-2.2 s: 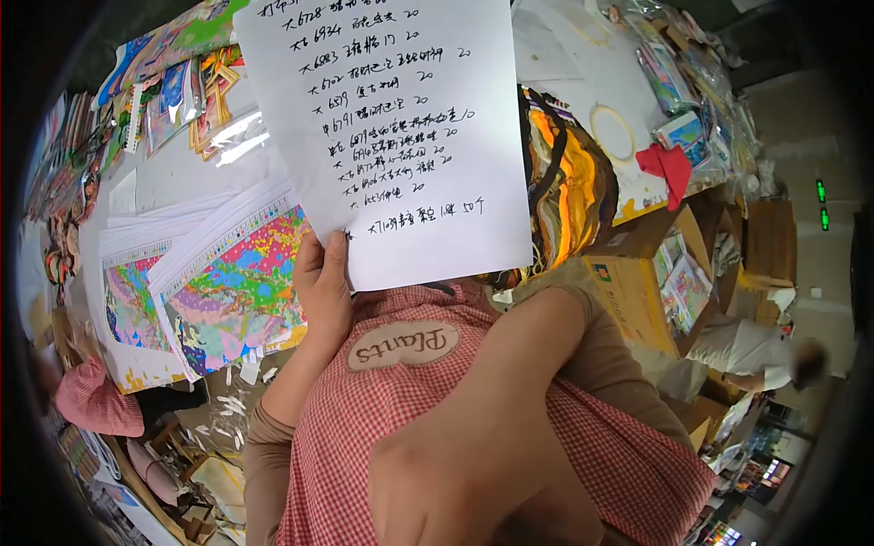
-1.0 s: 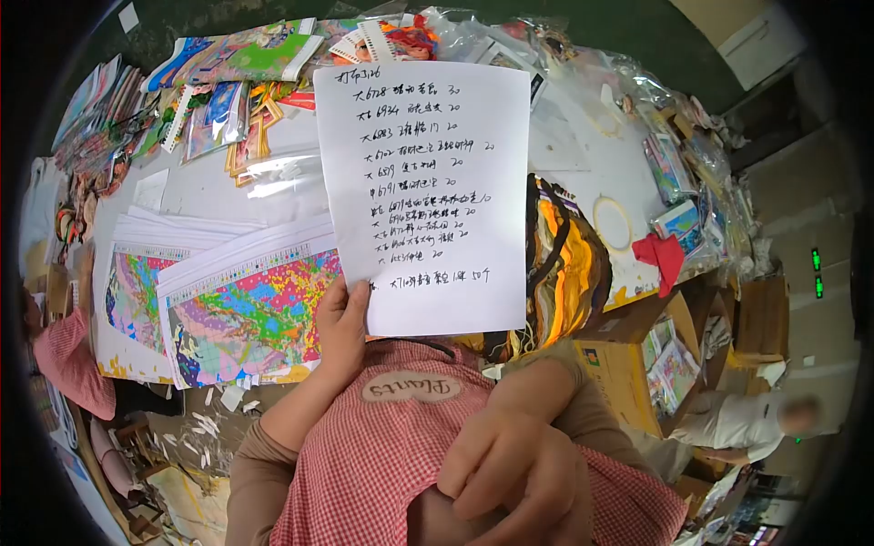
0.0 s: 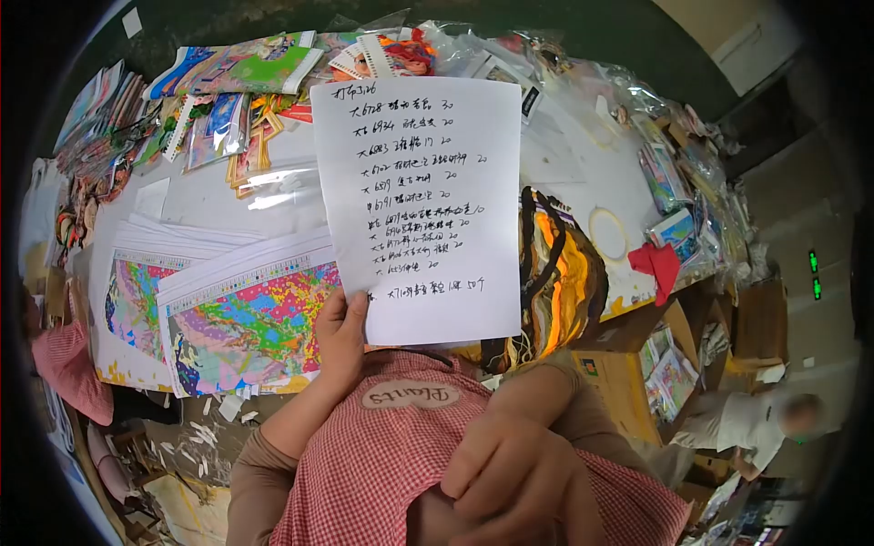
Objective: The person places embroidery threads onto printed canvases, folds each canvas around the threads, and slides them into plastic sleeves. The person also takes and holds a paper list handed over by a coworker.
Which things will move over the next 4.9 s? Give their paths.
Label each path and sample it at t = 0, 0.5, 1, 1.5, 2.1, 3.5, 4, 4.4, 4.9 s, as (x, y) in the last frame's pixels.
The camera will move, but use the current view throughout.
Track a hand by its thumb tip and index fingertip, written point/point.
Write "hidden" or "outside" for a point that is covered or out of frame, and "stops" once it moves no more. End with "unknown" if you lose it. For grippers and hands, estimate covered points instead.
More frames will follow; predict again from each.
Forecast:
right hand: outside outside outside/(608, 541) outside outside outside (724, 378)/(776, 437) (751, 305)/(781, 383) (569, 536)/(684, 522)

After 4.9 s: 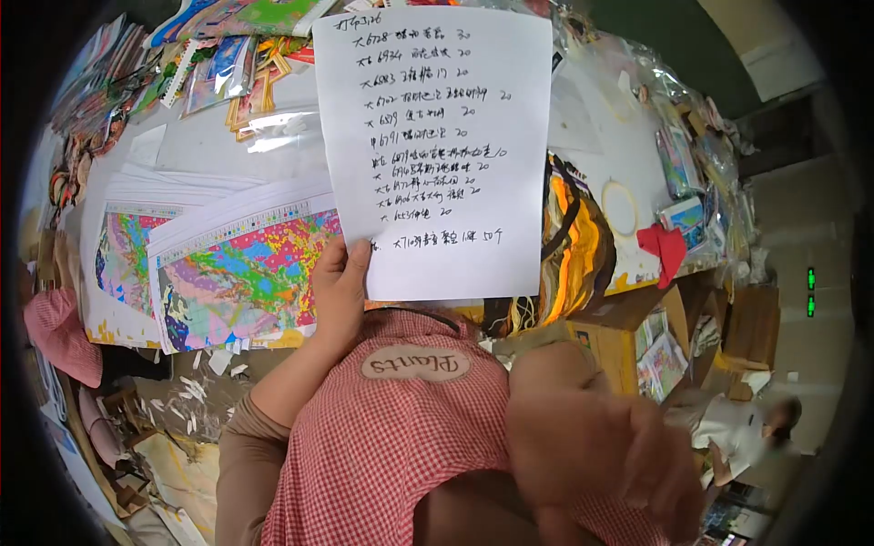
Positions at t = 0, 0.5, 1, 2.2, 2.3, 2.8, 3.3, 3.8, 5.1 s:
handwritten paper list: (437, 156) (431, 148) (425, 146) (423, 147) (422, 146) (415, 149) (400, 130) (420, 130) (91, 249)
left hand: (365, 243)/(372, 235) (362, 239)/(370, 232) (359, 239)/(364, 227) (356, 240)/(360, 226) (356, 240)/(360, 226) (354, 238)/(358, 227) (340, 228)/(343, 212) (298, 246)/(334, 239) (113, 276)/(114, 278)
right hand: (636, 538)/(727, 519) outside outside outside outside (521, 314)/(608, 258) (488, 225)/(493, 201) (481, 217)/(492, 201) (446, 298)/(455, 280)

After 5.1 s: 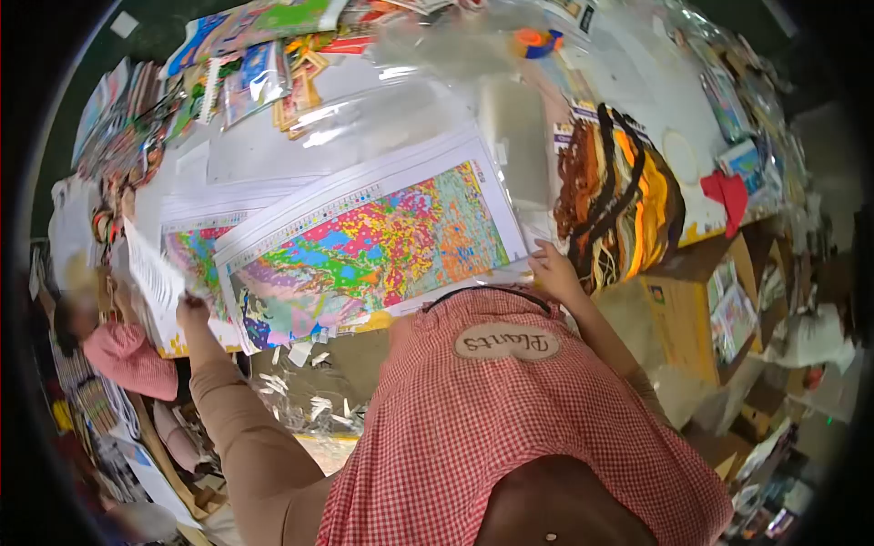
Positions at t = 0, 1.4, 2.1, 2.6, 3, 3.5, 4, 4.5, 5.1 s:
handwritten paper list: (154, 270) (165, 256) stops
colorful printed canvas: (366, 246) (372, 237) (407, 167) (490, 189) (464, 210) (461, 218) (411, 245) stops
card of orange and brown embroidery threads: (617, 188) (617, 188) (623, 181) (644, 181) (629, 303) (617, 371) (590, 250) (468, 208) (429, 217)
left hand: (181, 290)/(183, 292) (386, 292)/(380, 260) (419, 231)/(415, 217) (533, 272)/(532, 239) (522, 288)/(532, 249) (531, 281)/(536, 242) (579, 247)/(603, 259) (347, 306)/(353, 276) (280, 411)/(286, 411)
right hand: (531, 261)/(538, 242) (564, 266)/(568, 266) (623, 117)/(631, 107) (648, 179)/(650, 168) (640, 424)/(639, 419) (618, 372)/(618, 364) (657, 279)/(655, 266) (575, 154)/(580, 134) (567, 244)/(578, 224)

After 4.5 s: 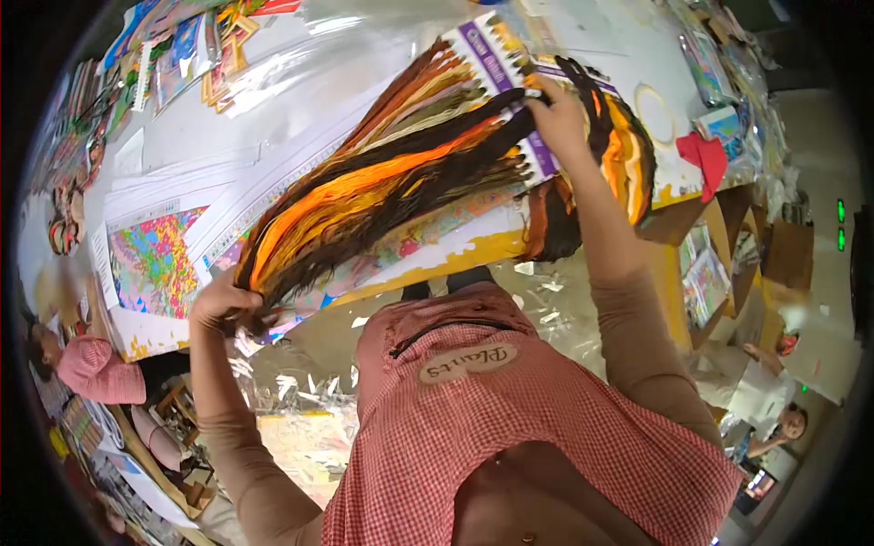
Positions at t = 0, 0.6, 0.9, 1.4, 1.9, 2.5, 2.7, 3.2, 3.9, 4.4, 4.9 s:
colorful printed canvas: (369, 243) (369, 243) (369, 243) (340, 216) (385, 180) (408, 163) (460, 153) (440, 212) (448, 234) (491, 244) (474, 241)
card of orange and brown embroidery threads: (396, 171) (361, 182) (361, 182) (358, 182) (470, 135) (472, 145) hidden hidden hidden hidden hidden
clear plastic sleeve: (328, 75) (328, 75) (328, 75) (328, 75) (328, 75) (328, 75) (328, 75) (328, 75) (328, 75) (342, 123) (332, 122)
left hand: (262, 300)/(271, 262) (237, 403)/(243, 403) (270, 374)/(256, 386) (327, 280)/(327, 278) (351, 273)/(344, 244) (433, 272)/(413, 238) (443, 230)/(428, 211) (386, 233)/(395, 215) (400, 250)/(385, 210) (359, 230)/(357, 201) (357, 196)/(356, 195)
right hand: (529, 101)/(535, 79) (522, 206)/(534, 183) (474, 247)/(474, 224) (446, 260)/(449, 239) (434, 281)/(431, 268) (434, 259)/(431, 228) (485, 214)/(472, 209) (493, 289)/(481, 287) (489, 226)/(488, 214) (532, 249)/(533, 242) (520, 240)/(518, 230)

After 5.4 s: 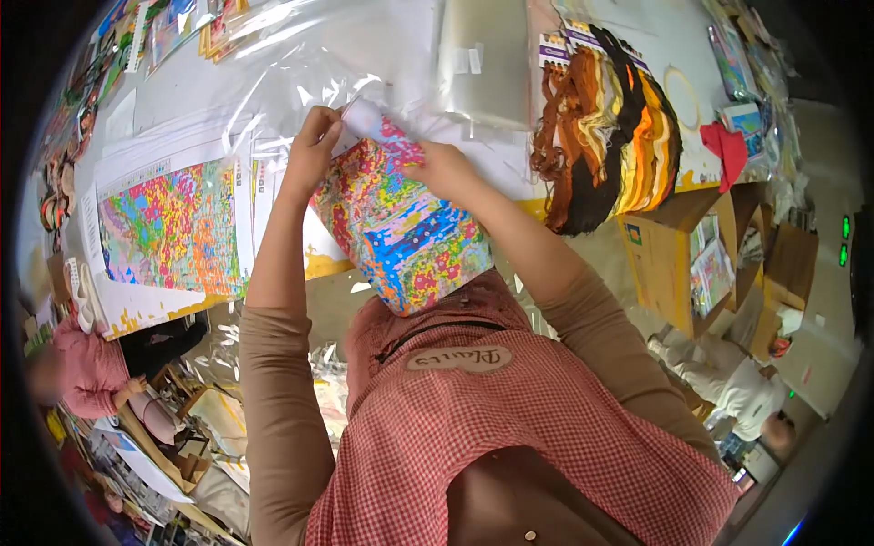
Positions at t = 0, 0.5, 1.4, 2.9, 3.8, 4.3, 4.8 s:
colorful printed canvas: (396, 212) (374, 215) (356, 162) (333, 123) (333, 123) (350, 172) (355, 200)
clear plastic sleeve: (335, 82) (333, 93) (344, 139) (339, 123) (343, 134) (348, 156) (355, 184)
left hand: (338, 124)/(337, 123) (275, 202)/(273, 208) (337, 281)/(342, 284) (320, 279)/(324, 280) (334, 266)/(339, 248) (289, 245)/(318, 247) (304, 259)/(334, 231)
right hand: (404, 173)/(416, 156) (369, 118)/(392, 103) (458, 228)/(466, 224) (551, 301)/(554, 291) (451, 207)/(443, 201) (432, 164)/(445, 153) (422, 207)/(416, 177)

